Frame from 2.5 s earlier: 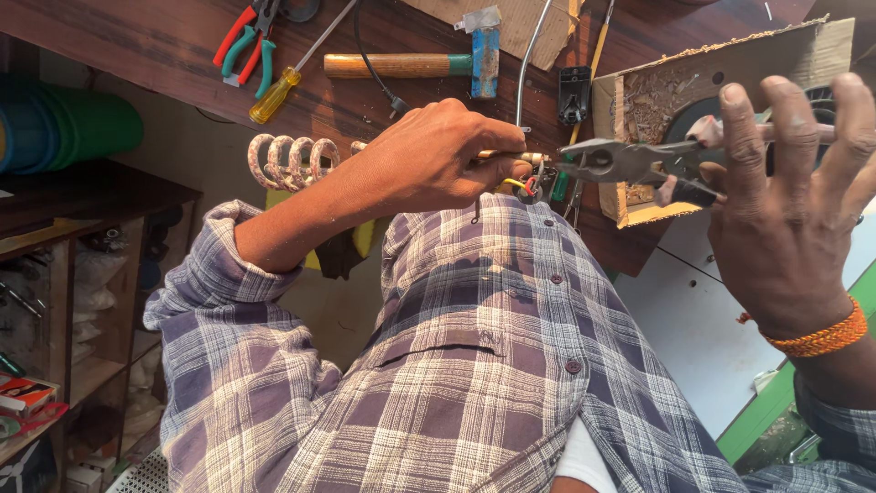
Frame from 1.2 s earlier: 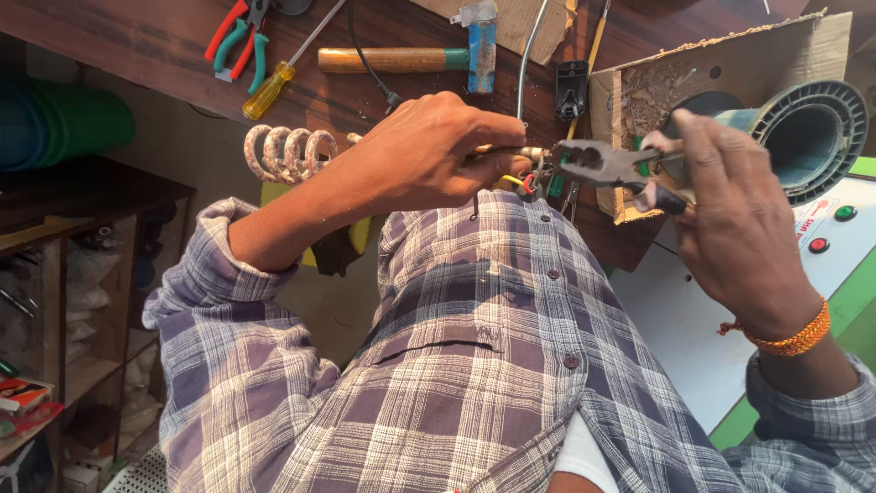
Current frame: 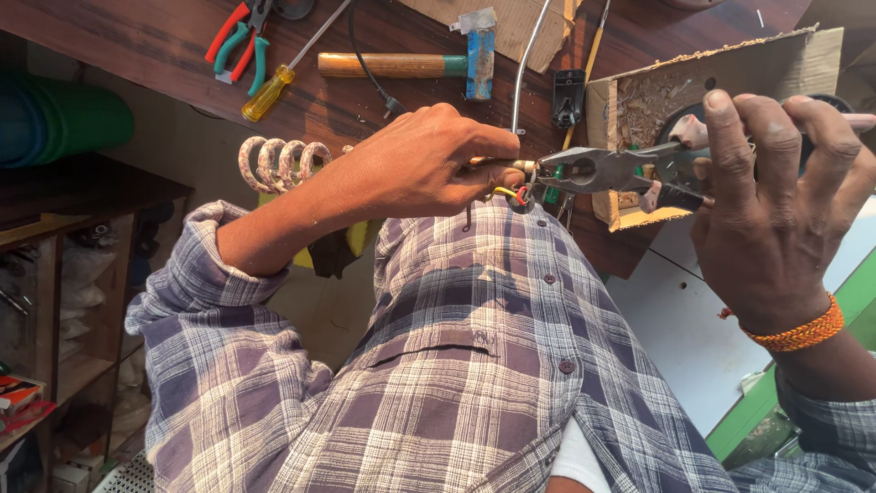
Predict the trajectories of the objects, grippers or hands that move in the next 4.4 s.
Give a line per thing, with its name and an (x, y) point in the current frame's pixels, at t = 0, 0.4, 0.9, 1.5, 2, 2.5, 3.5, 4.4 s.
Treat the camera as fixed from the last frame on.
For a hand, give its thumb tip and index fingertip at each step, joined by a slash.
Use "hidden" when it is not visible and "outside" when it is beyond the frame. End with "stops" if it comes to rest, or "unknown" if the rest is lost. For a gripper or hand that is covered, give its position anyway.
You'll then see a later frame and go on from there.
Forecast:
coiled immersion heater with cord: (348, 159) (343, 153) (320, 99) (349, 80) (349, 116) (356, 123) (323, 73) (355, 103)
large pliers with pale orange handles: (641, 171) (641, 170) (635, 152) (627, 237) (643, 143) (643, 137) (614, 180) (651, 123)
left hand: (519, 181)/(504, 175) (514, 179)/(504, 171) (478, 122)/(484, 106) (496, 148)/(498, 141) (508, 135)/(486, 119) (516, 140)/(488, 124) (478, 116)/(474, 110) (495, 125)/(474, 103)
right hand: (735, 184)/(724, 124) (714, 178)/(735, 136) (717, 168)/(722, 136) (668, 292)/(633, 253) (736, 173)/(728, 68) (745, 147)/(733, 66) (673, 236)/(667, 181) (751, 148)/(752, 54)

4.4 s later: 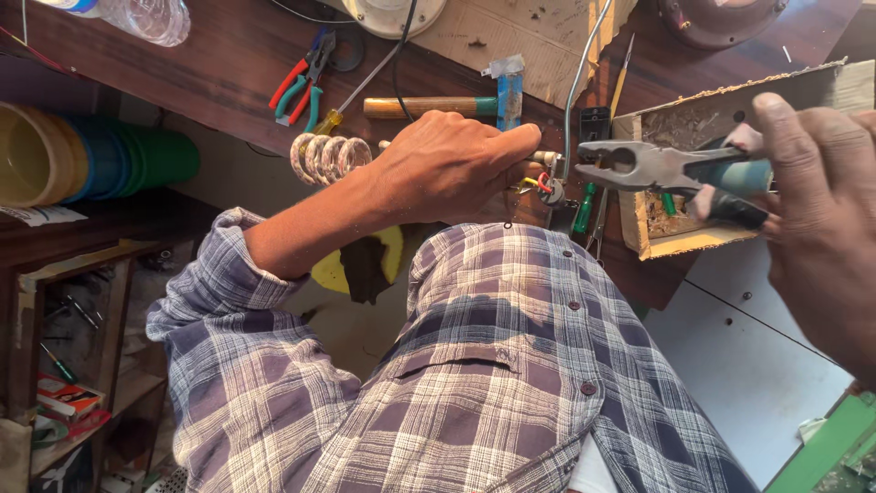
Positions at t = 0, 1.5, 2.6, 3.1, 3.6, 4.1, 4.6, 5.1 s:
coiled immersion heater with cord: (390, 155) (359, 119) (499, 135) (520, 144) (446, 211) (480, 233) (482, 222) (499, 237)
large pliers with pale orange handles: (677, 168) (637, 194) (694, 171) (689, 200) (675, 266) stops
left hand: (521, 172)/(500, 152) (500, 143)/(495, 135) (498, 144)/(500, 112) (525, 140)/(520, 116) (554, 191)/(571, 165) (518, 161)/(541, 157) (517, 158)/(534, 153) (538, 199)/(550, 195)
right hand: (785, 194)/(775, 105) (711, 248)/(729, 190) (675, 208)/(722, 186) (657, 171)/(666, 154) (641, 166)/(630, 147) (599, 100)/(590, 83) (590, 177)/(563, 145) (571, 140)/(560, 136)

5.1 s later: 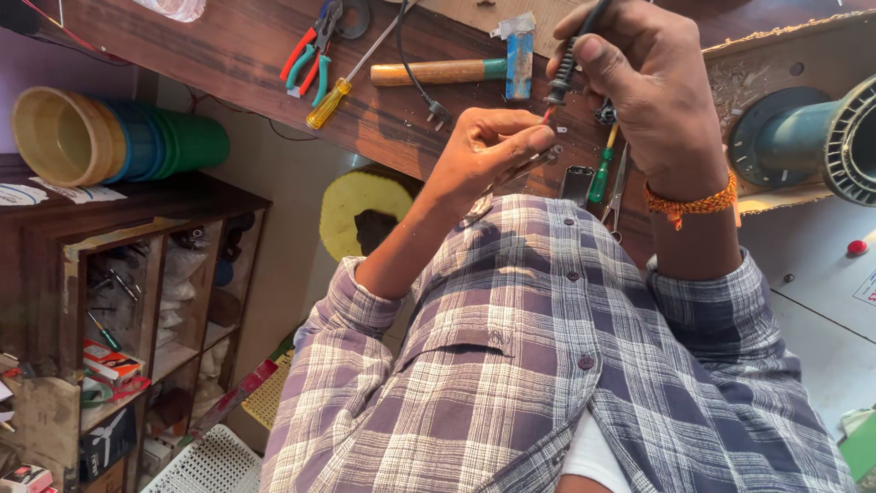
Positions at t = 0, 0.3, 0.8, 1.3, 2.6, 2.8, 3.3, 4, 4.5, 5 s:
coiled immersion heater with cord: (495, 188) (495, 195) (503, 171) (498, 152) (498, 144) (501, 146) (494, 141) (504, 144) (473, 136) (491, 162)
steel scissors: (616, 196) (616, 196) (616, 196) hidden hidden hidden hidden hidden (605, 212) (617, 222)
left hand: (541, 135)/(558, 134) (544, 131)/(562, 120) (536, 118)/(533, 121) (520, 74)/(519, 79) (515, 53)/(528, 64) (515, 59)/(526, 73) (500, 70)/(514, 71) (533, 103)/(529, 88) (458, 89)/(453, 81) (493, 105)/(491, 92)
right hand: (578, 41)/(566, 45) (598, 41)/(576, 41) (604, 50)/(577, 54) (523, 110)/(543, 98) (546, 65)/(554, 65) (547, 74)/(553, 76) (539, 93)/(536, 65) (561, 88)/(562, 85) (606, 235)/(606, 233) (605, 232)/(630, 216)

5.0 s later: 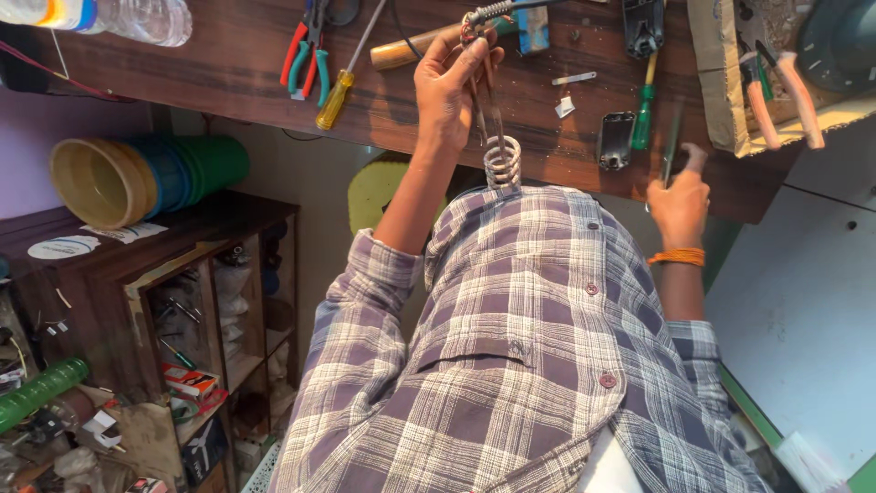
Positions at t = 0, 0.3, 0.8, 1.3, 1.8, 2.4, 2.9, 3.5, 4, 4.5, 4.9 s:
coiled immersion heater with cord: (490, 116) (490, 105) (509, 114) (505, 110) (513, 111) (510, 108) (529, 95) (535, 96) (539, 98) (544, 108) (552, 106)
steel scissors: (671, 157) (685, 146) (555, 98) (536, 95) (526, 75) (523, 73) (548, 50) (871, 36) (847, 31) stops
left hand: (477, 41)/(473, 23) (470, 23)/(469, 5) (499, 27)/(501, 10) (488, 30)/(494, 11) (484, 24)/(490, 1) (466, 42)/(470, 17) (495, 25)/outside (536, 36)/(532, 17) (545, 41)/(544, 20) (567, 30)/(553, 9) (594, 11)/outside
right hand: (656, 174)/(689, 147) (674, 158)/(667, 150) (558, 115)/(541, 78) (545, 115)/(521, 86) (536, 98)/(505, 70) (536, 89)/(510, 84) (568, 69)/(545, 72) outside (667, 7)/outside outside outside

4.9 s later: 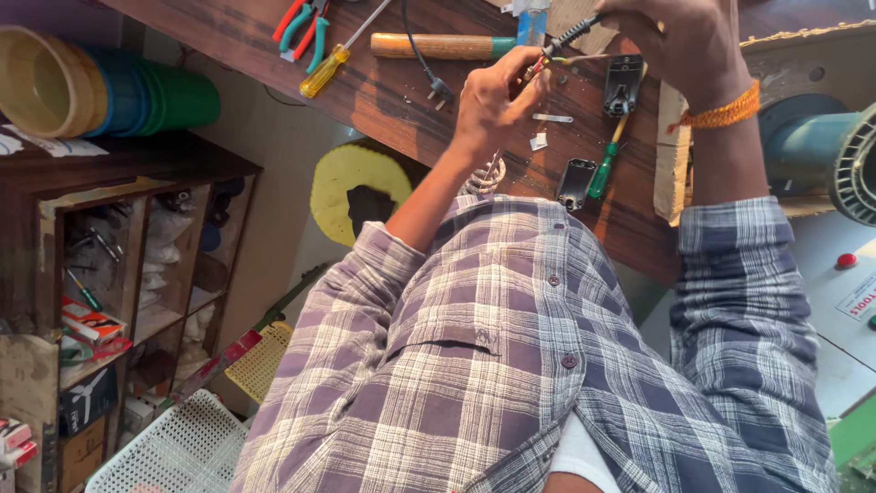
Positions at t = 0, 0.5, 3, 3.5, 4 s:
coiled immersion heater with cord: (493, 148) (472, 120) (531, 160) (527, 164) (520, 164)
left hand: (544, 76)/(543, 60) (487, 38)/(493, 24) unknown
right hand: (619, 18)/(630, 16) (619, 127)/(608, 128) (599, 189)/(594, 164) (609, 174)/(604, 163) (603, 169)/(599, 156)

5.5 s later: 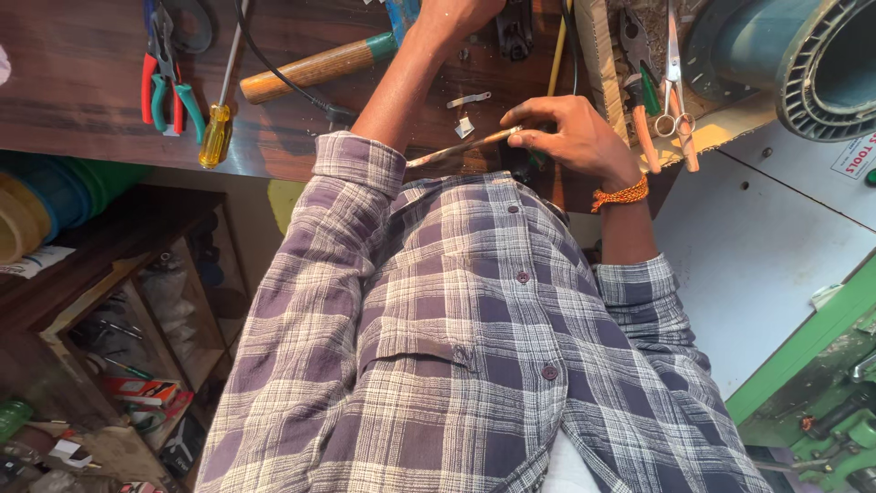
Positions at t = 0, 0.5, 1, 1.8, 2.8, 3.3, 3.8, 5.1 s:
coiled immersion heater with cord: (438, 156) (440, 155) (402, 155) (398, 150) (413, 130) (402, 127) (396, 130) hidden
black plastic handle casing half: (515, 30) (520, 25) (525, 20) (531, 18) (501, 75) (508, 75) (479, 100) hidden
right hand: (510, 140)/(507, 123) (510, 135)/(507, 126) (498, 144)/(516, 133) (496, 134)/(502, 125) (529, 36)/(531, 26) (515, 57)/(516, 43) (504, 87)/(494, 65) (538, 16)/(533, 20)

